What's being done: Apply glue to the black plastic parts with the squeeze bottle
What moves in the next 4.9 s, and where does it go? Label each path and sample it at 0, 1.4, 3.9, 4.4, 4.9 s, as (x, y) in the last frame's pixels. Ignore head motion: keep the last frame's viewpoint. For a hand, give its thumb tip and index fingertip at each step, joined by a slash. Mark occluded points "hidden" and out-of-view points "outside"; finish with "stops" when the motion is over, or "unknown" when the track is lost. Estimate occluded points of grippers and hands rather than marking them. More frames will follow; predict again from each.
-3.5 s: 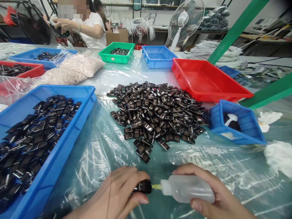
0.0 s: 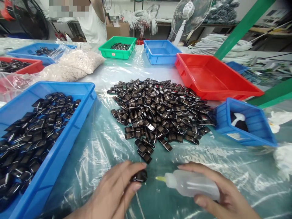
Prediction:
translucent squeeze bottle with yellow nozzle: (192, 185) (193, 153) stops
black plastic part: (139, 176) (132, 164) hidden hidden hidden
black plastic part: hidden hidden hidden (135, 151) (140, 160)
left hand: (137, 182)/(144, 165) (131, 167)/(139, 156) (138, 158)/(137, 139) (129, 156)/(132, 153) (128, 159)/(137, 151)
right hand: (189, 189)/(182, 168) (153, 168)/(147, 170) unknown

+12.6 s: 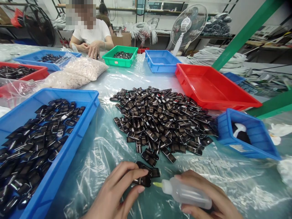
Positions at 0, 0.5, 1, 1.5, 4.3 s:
translucent squeeze bottle with yellow nozzle: (187, 193) (198, 166) (195, 167) stops
black plastic part: (142, 181) (135, 171) (135, 168) (135, 170) hidden
left hand: (140, 183)/(148, 173) (137, 175)/(142, 163) (137, 173)/(141, 163) (135, 172)/(141, 164) (141, 171)/(141, 164)
right hand: (180, 201)/(175, 181) (191, 172)/(194, 160) unknown

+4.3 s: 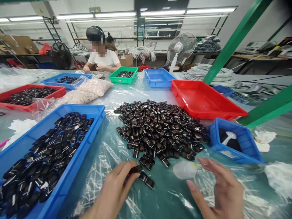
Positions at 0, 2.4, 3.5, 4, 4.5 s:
translucent squeeze bottle with yellow nozzle: (185, 170) (175, 201) hidden (175, 197) (176, 200)
black plastic part: (136, 170) (139, 192) (141, 197) stops
left hand: (138, 171)/(139, 167) (148, 199)/(149, 183) (149, 206)/(151, 193) (150, 206)/(149, 196) (149, 205)/(150, 195)
right hand: (187, 177)/(201, 158) (169, 211)/(161, 185) unknown

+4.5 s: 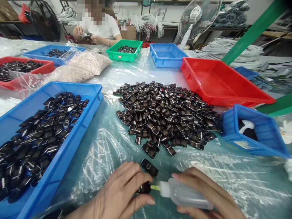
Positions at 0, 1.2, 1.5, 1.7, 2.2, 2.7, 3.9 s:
translucent squeeze bottle with yellow nozzle: (186, 193) (186, 185) (186, 185) (186, 185) (186, 185) (187, 186) (202, 165)
black plastic part: (144, 187) (145, 179) (146, 181) (146, 181) (146, 182) (146, 181) (135, 163)
left hand: (155, 198)/(154, 185) (146, 184)/(153, 171) (149, 187)/(154, 172) (149, 187)/(154, 174) (149, 187)/(156, 175) (146, 184)/(154, 172) (137, 167)/(143, 158)
right hand: (176, 200)/(170, 177) (180, 194)/(174, 173) (179, 191)/(171, 172) (179, 194)/(172, 174) (180, 195)/(173, 176) (181, 192)/(175, 171) (151, 195)/(139, 185)

